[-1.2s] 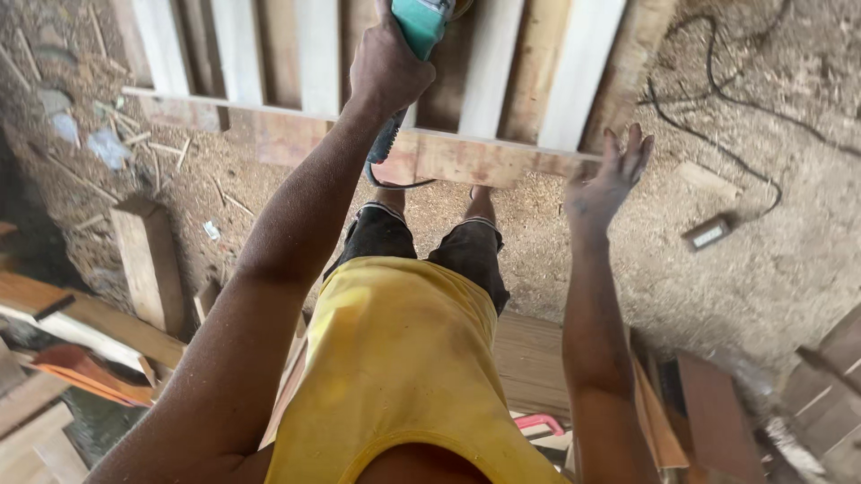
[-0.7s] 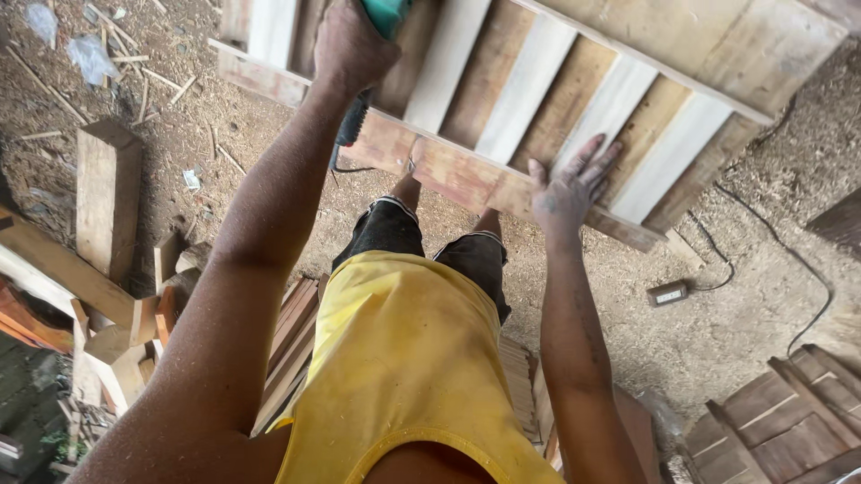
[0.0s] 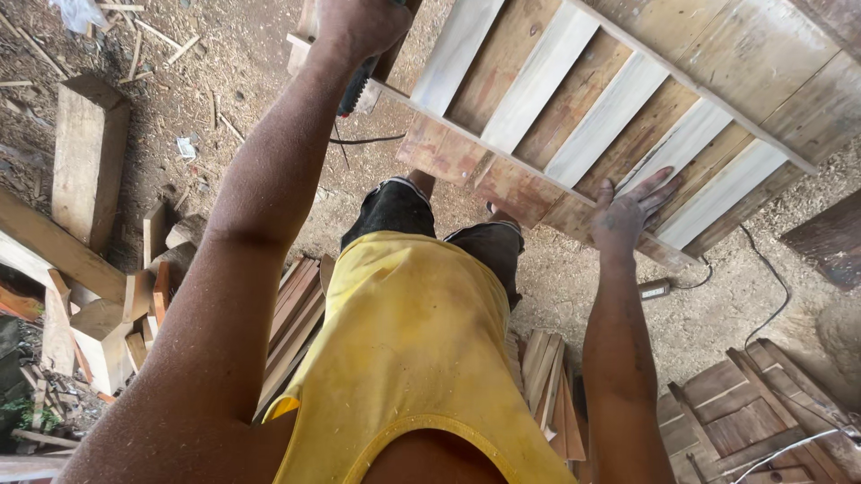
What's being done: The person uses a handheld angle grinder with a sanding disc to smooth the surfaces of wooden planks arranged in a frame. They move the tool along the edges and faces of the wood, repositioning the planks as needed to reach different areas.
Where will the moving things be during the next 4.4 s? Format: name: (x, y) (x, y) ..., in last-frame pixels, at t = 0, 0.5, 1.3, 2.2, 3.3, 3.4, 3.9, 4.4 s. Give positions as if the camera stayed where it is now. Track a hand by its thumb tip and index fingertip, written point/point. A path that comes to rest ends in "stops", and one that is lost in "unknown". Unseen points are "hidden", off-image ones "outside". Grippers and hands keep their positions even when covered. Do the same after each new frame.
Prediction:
green angle grinder with sanding disc: (377, 34) (332, 120) (447, 75) (518, 106) (586, 152) (616, 128) (464, 41) (442, 57)
left hand: (402, 6)/outside (338, 150)/(311, 101) (439, 80)/(439, 72) (509, 119)/(499, 90) (552, 162)/(574, 123) (577, 149)/(598, 107) (467, 51)/(464, 30) (467, 29)/(456, 22)
right hand: (605, 177)/(680, 170) (613, 187)/(685, 178) (620, 187)/(691, 179) (623, 191)/(694, 185) (654, 181)/(690, 161) (638, 179)/(688, 164) (626, 177)/(692, 169) (634, 177)/(698, 172)

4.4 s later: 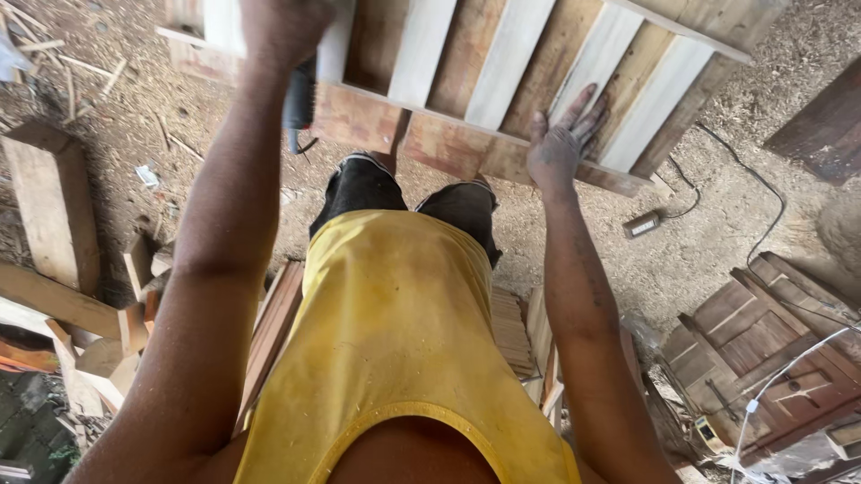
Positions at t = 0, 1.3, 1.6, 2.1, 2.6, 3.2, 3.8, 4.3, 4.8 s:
green angle grinder with sanding disc: (307, 27) (495, 77) (413, 153) (77, 133) (50, 153) (196, 87) (179, 130) (319, 131) (424, 123)
slatted wooden frame: (464, 40) (464, 40) (464, 40) (359, 43) (369, 39) (425, 53) (466, 57) (495, 83) (495, 83)
left hand: outside (484, 100)/(479, 49) (401, 179)/(382, 137) (120, 149)/(91, 120) (95, 176)/(102, 142) (225, 111)/(193, 87) (228, 162)/(210, 110) (272, 154)/(335, 115) (393, 92)/(450, 104)
right hand: (540, 110)/(600, 90) (571, 166)/(623, 145) (553, 168)/(589, 138) (371, 137)/(385, 109) (493, 89)/(491, 89) (506, 37)/(526, 23) (545, 7)/outside (401, 235)/(368, 188) (390, 240)/(398, 216)

